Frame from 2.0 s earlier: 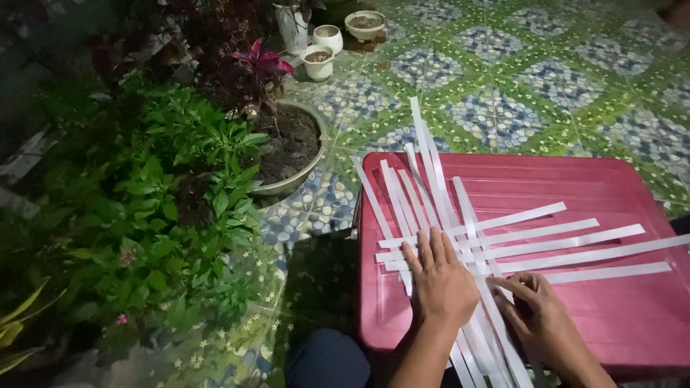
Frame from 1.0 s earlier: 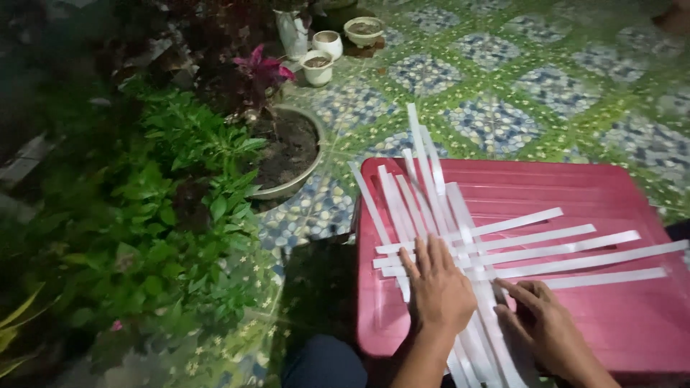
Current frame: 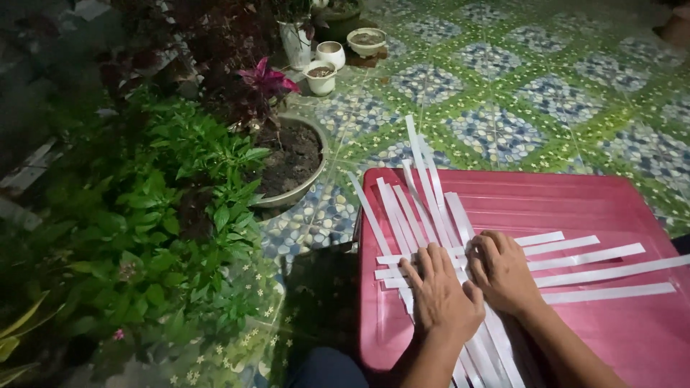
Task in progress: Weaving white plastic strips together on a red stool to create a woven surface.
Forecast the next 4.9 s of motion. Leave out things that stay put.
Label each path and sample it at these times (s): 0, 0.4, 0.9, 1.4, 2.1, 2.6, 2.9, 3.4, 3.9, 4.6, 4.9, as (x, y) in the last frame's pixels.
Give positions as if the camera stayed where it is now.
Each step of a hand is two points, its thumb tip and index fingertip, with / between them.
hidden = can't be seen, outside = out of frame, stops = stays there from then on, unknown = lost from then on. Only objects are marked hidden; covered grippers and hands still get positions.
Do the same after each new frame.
woven white plastic strips: (455, 269) (454, 269) (452, 269) (454, 268) (471, 274) (469, 277) (458, 273) (453, 275) (460, 278) stops
left hand: (471, 284)/(439, 247) (471, 283)/(438, 247) (470, 280)/(438, 254) (474, 281)/(440, 251) (490, 259)/(471, 234) (401, 258)/(392, 228) (393, 263)/(387, 232) (392, 271)/(392, 241) (395, 269)/(390, 243) (399, 272)/(394, 240) (399, 272)/(396, 240)
right hand: (473, 256)/(471, 249) (474, 255)/(470, 247) (474, 256)/(470, 249) (476, 258)/(472, 249) (505, 275)/(508, 266) (421, 294)/(430, 249) (411, 296)/(412, 256) (465, 296)/(454, 260) (583, 329)/(584, 316) (589, 327)/(576, 313) (585, 326)/(573, 310)

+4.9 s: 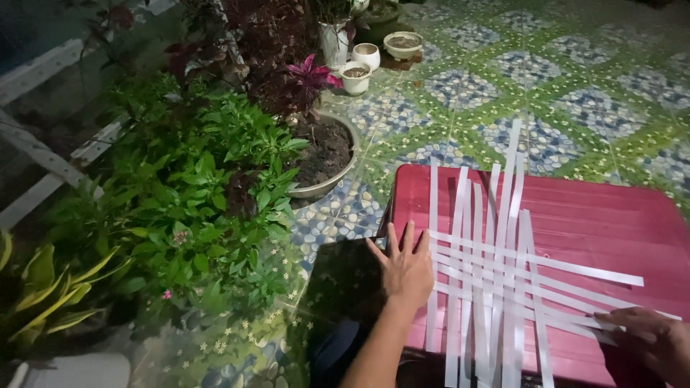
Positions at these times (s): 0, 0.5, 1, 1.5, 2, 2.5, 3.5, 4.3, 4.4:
left hand: (430, 259)/(429, 229) (432, 261)/(431, 233) (433, 259)/(431, 233) (434, 258)/(432, 232) (431, 259)/(432, 233) (431, 259)/(431, 233) (405, 270)/(417, 225) (448, 259)/(435, 232) (447, 260)/(435, 232)
right hand: (613, 333)/(601, 316) (595, 343)/(584, 322) (596, 332)/(587, 323) (584, 327)/(578, 325) (581, 322)/(568, 317) (582, 316)/(568, 308) (549, 270)/(545, 247) (516, 255)/(513, 248) (516, 253)/(510, 252)

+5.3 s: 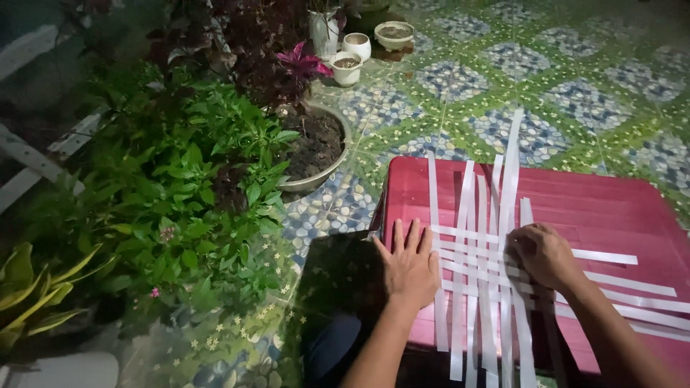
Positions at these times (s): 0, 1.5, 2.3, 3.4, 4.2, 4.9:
woven white plastic strips: (485, 260) (491, 266) (492, 265) (505, 269) stops
left hand: (439, 253)/(430, 227) (425, 255)/(417, 226) (439, 284)/(438, 259) (433, 290)/(447, 256) (443, 276)/(439, 246) (448, 282)/(442, 259)
right hand: (518, 239)/(511, 237) (438, 317)/(431, 247) (448, 289)/(451, 282) (454, 293)/(454, 286) (442, 309)/(441, 243) (453, 297)/(445, 259)

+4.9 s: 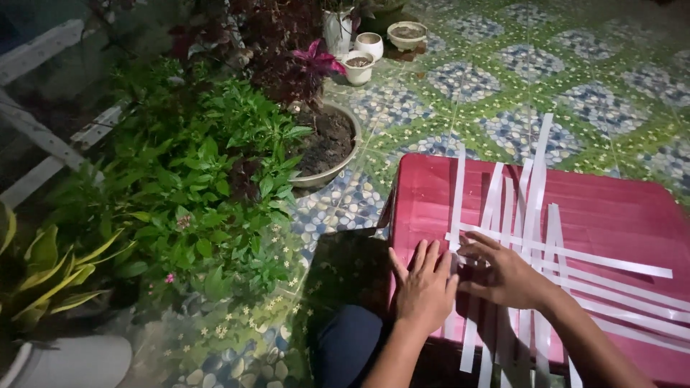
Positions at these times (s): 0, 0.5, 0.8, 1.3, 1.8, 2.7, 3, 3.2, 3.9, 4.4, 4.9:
left hand: (456, 275)/(451, 253) (456, 274)/(452, 237) (455, 272)/(445, 235) (470, 295)/(448, 242) (468, 286)/(452, 242) (481, 300)/(456, 239) (489, 305)/(464, 242) (492, 299)/(463, 238) (471, 280)/(465, 245) (460, 271)/(447, 237) (419, 265)/(415, 244)
right hand: (460, 289)/(454, 253) (461, 289)/(453, 262) (463, 288)/(460, 256) (464, 288)/(461, 262) (460, 288)/(459, 271) (461, 284)/(460, 267) (472, 278)/(466, 264) (471, 273)/(465, 261) (476, 305)/(477, 281) (462, 342)/(455, 287) (431, 334)/(432, 292)

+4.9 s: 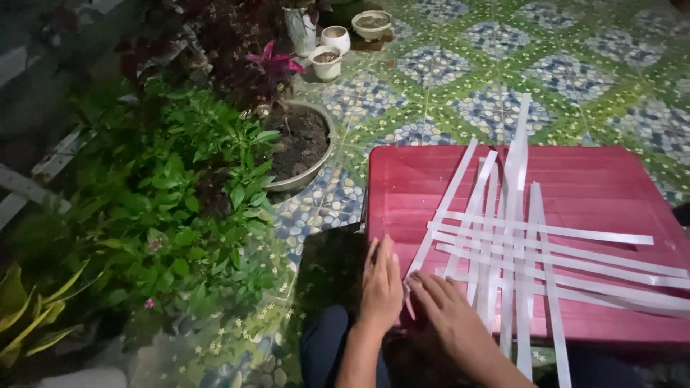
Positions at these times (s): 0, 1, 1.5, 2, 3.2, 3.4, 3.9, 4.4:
left hand: (393, 258)/(389, 236) (425, 229)/(414, 196) (454, 218)/(446, 194) (452, 223)/(449, 198) (466, 227)/(462, 202) stops
right hand: (413, 323)/(410, 282) (661, 203)/(668, 231) (445, 290)/(453, 220) (452, 292)/(458, 219) (456, 292)/(461, 219) (457, 292)/(462, 221) (468, 278)/(475, 215) (534, 274)/(545, 235)

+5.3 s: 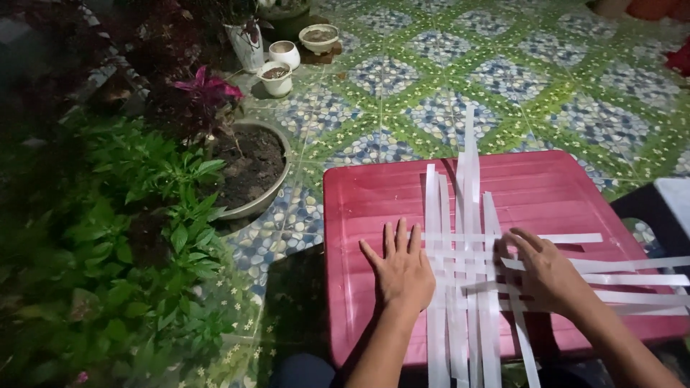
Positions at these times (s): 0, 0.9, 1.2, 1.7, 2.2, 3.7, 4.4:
right hand: (517, 283)/(507, 237) (515, 313)/(504, 257) (514, 313)/(499, 254) (500, 311)/(491, 255) (499, 309)/(487, 253) (501, 312)/(502, 249) (502, 313)/(498, 254)

